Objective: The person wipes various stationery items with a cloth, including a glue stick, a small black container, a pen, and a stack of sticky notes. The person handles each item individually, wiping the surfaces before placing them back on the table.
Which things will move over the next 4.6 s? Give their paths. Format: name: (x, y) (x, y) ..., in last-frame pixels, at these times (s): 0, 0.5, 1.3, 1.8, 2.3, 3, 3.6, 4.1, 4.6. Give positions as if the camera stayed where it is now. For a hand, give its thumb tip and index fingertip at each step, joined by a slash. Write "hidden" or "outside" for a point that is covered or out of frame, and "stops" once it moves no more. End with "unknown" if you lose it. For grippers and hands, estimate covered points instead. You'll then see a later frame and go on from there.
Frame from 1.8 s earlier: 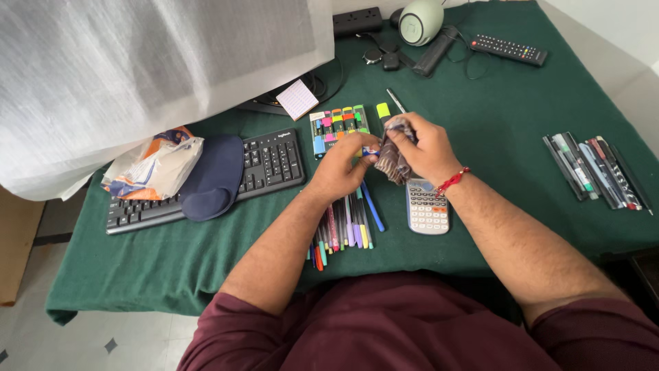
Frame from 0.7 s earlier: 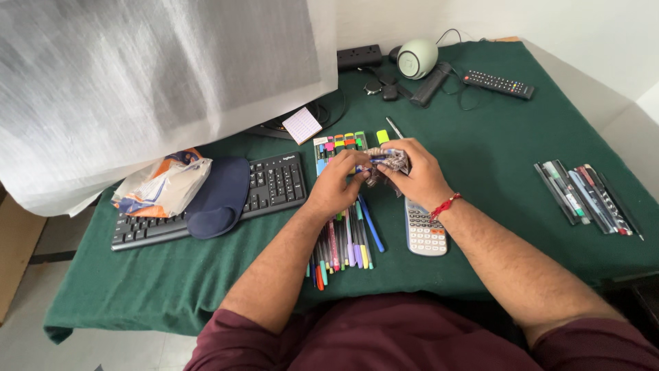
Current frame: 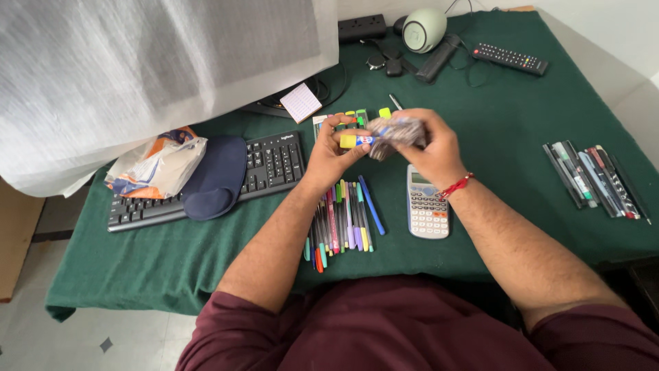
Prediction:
plaid cloth: (396, 135) (386, 151) (381, 152) (385, 149) (383, 150) (383, 148) (373, 153) (370, 156) (386, 156)
blue glue stick with yellow cap: (360, 141) (364, 140) (366, 144) (367, 151) (361, 154) (359, 153) (355, 157) (352, 159) (369, 148)
left hand: (366, 148)/(351, 121) (368, 149)/(365, 135) (363, 144)/(373, 136) (362, 143)/(374, 133) (371, 162)/(366, 135) (368, 160)/(357, 137) (364, 162)/(358, 136) (365, 161)/(356, 136) (362, 148)/(366, 142)
right hand: (392, 142)/(399, 116) (391, 148)/(386, 130) (392, 152)/(378, 132) (392, 151)/(382, 130) (393, 153)/(376, 135) (392, 155)/(376, 135) (384, 165)/(363, 150) (381, 167)/(360, 152) (386, 147)/(379, 135)

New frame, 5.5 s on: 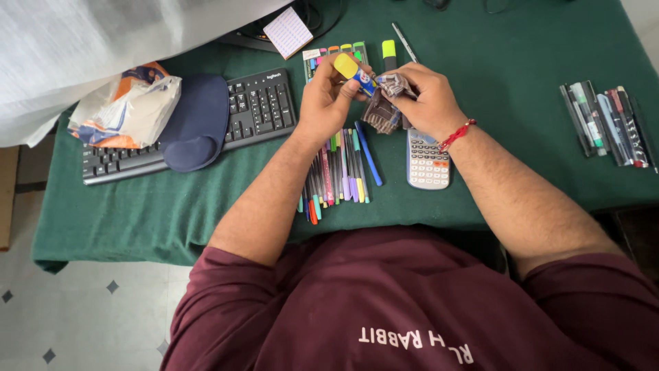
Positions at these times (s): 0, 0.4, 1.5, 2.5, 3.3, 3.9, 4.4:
plaid cloth: (388, 103) (385, 109) (390, 105) (385, 107) (375, 128) (373, 147) (373, 147)
blue glue stick with yellow cap: (357, 75) (363, 79) (370, 84) (368, 98) (362, 72) (382, 97) (424, 62)
left hand: (358, 81)/(355, 58) (362, 86)/(370, 66) (376, 97)/(363, 56) (385, 105)/(363, 94) (348, 72)/(348, 66) (376, 99)/(367, 83) (358, 84)/(351, 71)
right hand: (391, 96)/(384, 78) (392, 92)/(385, 82) (388, 96)/(387, 77) (371, 119)/(376, 92) (376, 118)/(390, 85) (386, 111)/(396, 97) (421, 68)/(427, 64)

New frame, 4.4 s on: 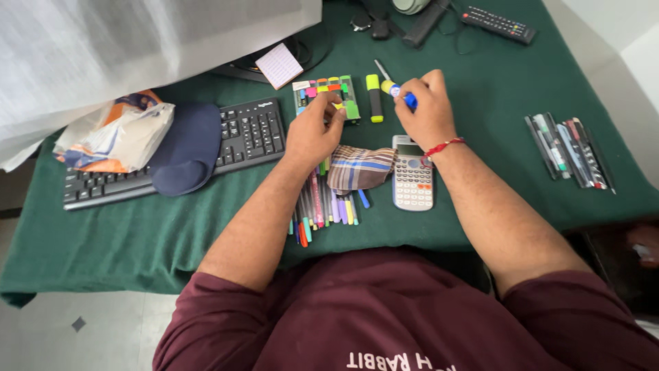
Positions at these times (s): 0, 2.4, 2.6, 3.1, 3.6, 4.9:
blue glue stick with yellow cap: (401, 94) hidden hidden hidden hidden (377, 93)
small black cylindrical container: hidden hidden hidden outside outside (358, 141)
right hand: (398, 99)/(403, 96) outside outside outside outside (396, 134)/(395, 121)

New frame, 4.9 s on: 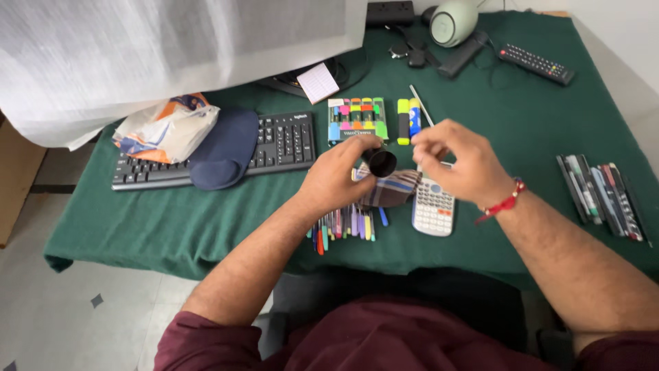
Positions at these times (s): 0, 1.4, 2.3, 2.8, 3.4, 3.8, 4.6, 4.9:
plaid cloth: (389, 188) (379, 135) (403, 125) (383, 126) (413, 148) (395, 112) (391, 116) (389, 123)
small black cylindrical container: (379, 162) hidden hidden (372, 117) (371, 110) (370, 94) (373, 93) (379, 98)
left hand: (375, 176)/(378, 141) (364, 139)/(382, 113) (376, 124)/(397, 99) (376, 158)/(380, 125) (360, 137)/(366, 115) (375, 130)/(361, 105) (371, 128)/(358, 120) (376, 129)/(373, 134)
right hand: (420, 156)/(420, 143) (389, 156)/(385, 141) (397, 140)/(392, 135) (403, 146)/(389, 136) (419, 159)/(405, 154) (406, 135)/(397, 115) (392, 151)/(382, 134) (397, 154)/(379, 127)

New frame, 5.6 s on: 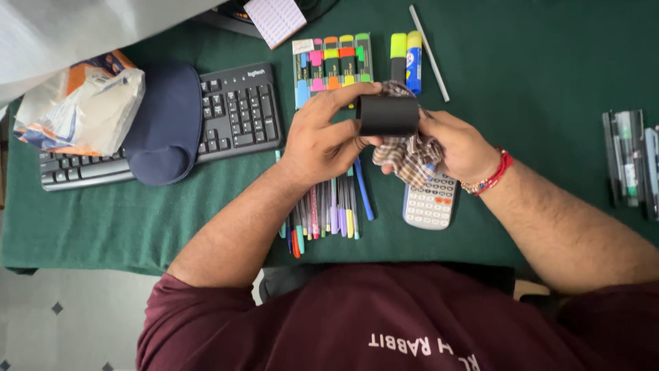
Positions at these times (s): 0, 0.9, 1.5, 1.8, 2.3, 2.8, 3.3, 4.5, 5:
plaid cloth: (410, 155) (372, 121) (404, 151) (412, 102) (385, 127) (401, 133) (411, 137) (412, 157) (398, 127)
small black cylindrical container: (388, 115) (346, 87) (375, 108) (361, 115) (364, 123) (379, 148) (371, 106) (387, 141) (374, 125)
left hand: (376, 138)/(363, 126) (356, 116)/(344, 106) (355, 135)/(349, 126) (368, 137)/(360, 122) (365, 144)/(361, 130) (369, 155)/(368, 153) (368, 137)/(350, 118) (370, 158)/(363, 146) (379, 152)/(361, 129)
right hand: (424, 110)/(385, 124) (389, 137)/(365, 91) (416, 113)/(382, 128) (425, 109)/(422, 88) (399, 140)/(385, 97) (413, 120)/(383, 124) (418, 114)/(397, 148) (401, 159)/(381, 148) (412, 113)/(407, 97)

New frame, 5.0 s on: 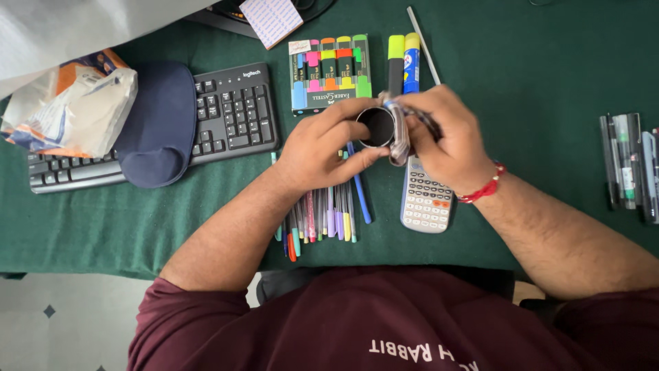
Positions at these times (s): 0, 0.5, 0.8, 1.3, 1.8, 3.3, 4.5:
plaid cloth: (399, 130) (429, 94) (401, 114) (400, 123) (404, 133) (410, 127) (414, 129)
small black cylindrical container: (376, 128) (363, 120) (361, 118) (363, 128) (364, 125) (374, 133) (363, 130)
left hand: (380, 156)/(362, 132) (367, 135)/(360, 98) (367, 136)/(368, 94) (371, 144)/(372, 100) (370, 140)/(373, 99) (377, 155)/(380, 122) (380, 157)/(373, 118)
right hand: (414, 116)/(409, 100) (429, 109)/(461, 77) (410, 126)/(410, 114) (396, 135)/(395, 116) (396, 141)/(391, 123) (392, 139)/(388, 115) (398, 132)/(400, 116)

